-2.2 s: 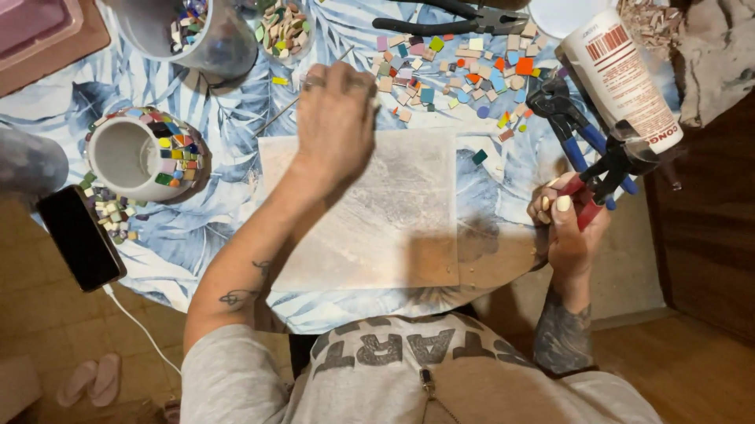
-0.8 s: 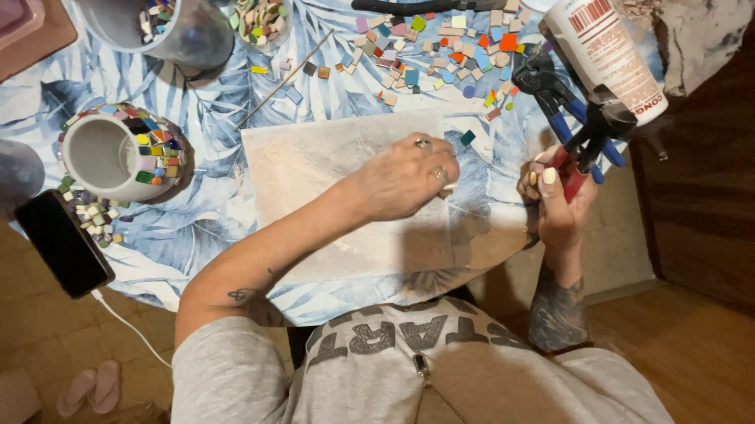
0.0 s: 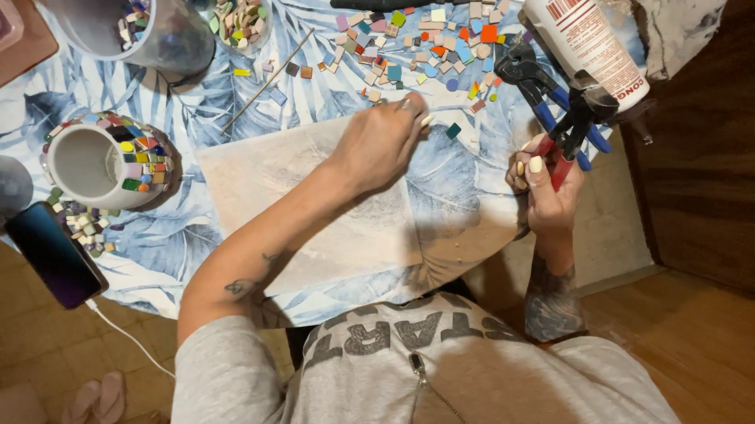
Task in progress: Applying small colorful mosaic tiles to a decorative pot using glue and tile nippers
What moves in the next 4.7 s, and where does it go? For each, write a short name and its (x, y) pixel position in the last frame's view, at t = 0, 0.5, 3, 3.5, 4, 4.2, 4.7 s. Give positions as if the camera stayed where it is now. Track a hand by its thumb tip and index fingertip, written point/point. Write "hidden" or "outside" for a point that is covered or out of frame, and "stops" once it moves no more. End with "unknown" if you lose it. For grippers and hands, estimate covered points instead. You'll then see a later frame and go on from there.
red-handled tile nippers: (572, 127) (572, 124) (576, 125) (543, 179) (557, 205) (559, 204) (553, 202)
small lilac mosaic tile: (342, 21) (342, 21) hidden (501, 150) (533, 184) (531, 187) (528, 189)
left hand: (427, 123)/(421, 126) (441, 83)/(444, 108) unknown
right hand: (533, 159)/(528, 148) (529, 156)/(523, 158) (527, 161)/(524, 161) (537, 208)/(541, 189) (560, 235)/(570, 211) (568, 234)/(573, 218) (566, 234)/(568, 209)

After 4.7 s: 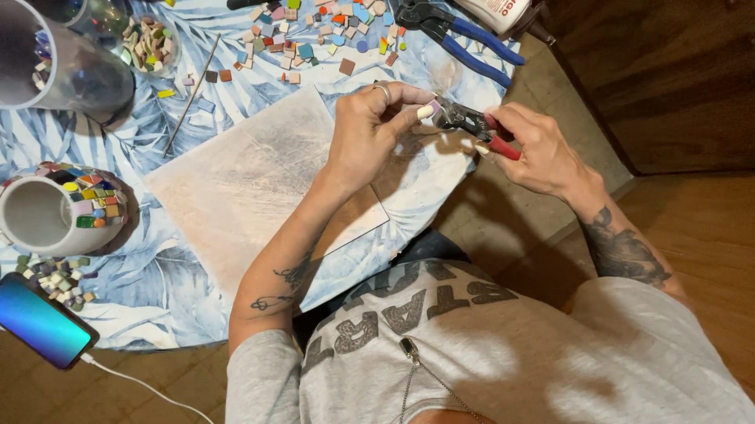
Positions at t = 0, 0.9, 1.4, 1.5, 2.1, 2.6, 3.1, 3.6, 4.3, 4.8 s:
red-handled tile nippers: (473, 122) (475, 128) (474, 129) (472, 129) (474, 133) (474, 130) (473, 132) (474, 136) (473, 142) (473, 135)
small lilac mosaic tile: (433, 108) (437, 112) (435, 116) (435, 116) (431, 125) (433, 120) (432, 123) (432, 129) (430, 136) (434, 126)
left hand: (420, 106)/(428, 97) (423, 113)/(424, 130) (420, 115)/(420, 130) (425, 115)/(426, 128) (421, 124)/(423, 135) (423, 118)/(426, 128) (423, 120)/(426, 130) (422, 126)/(426, 137) (420, 135)/(422, 147) (424, 123)/(427, 136)
right hand: (495, 147)/(488, 124) (490, 152)/(482, 127) (493, 155)/(489, 140) (488, 157)/(487, 142) (494, 160)/(486, 131) (491, 159)/(486, 133) (486, 160)/(486, 134) (497, 159)/(485, 134) (498, 166)/(483, 140) (492, 161)/(483, 139)

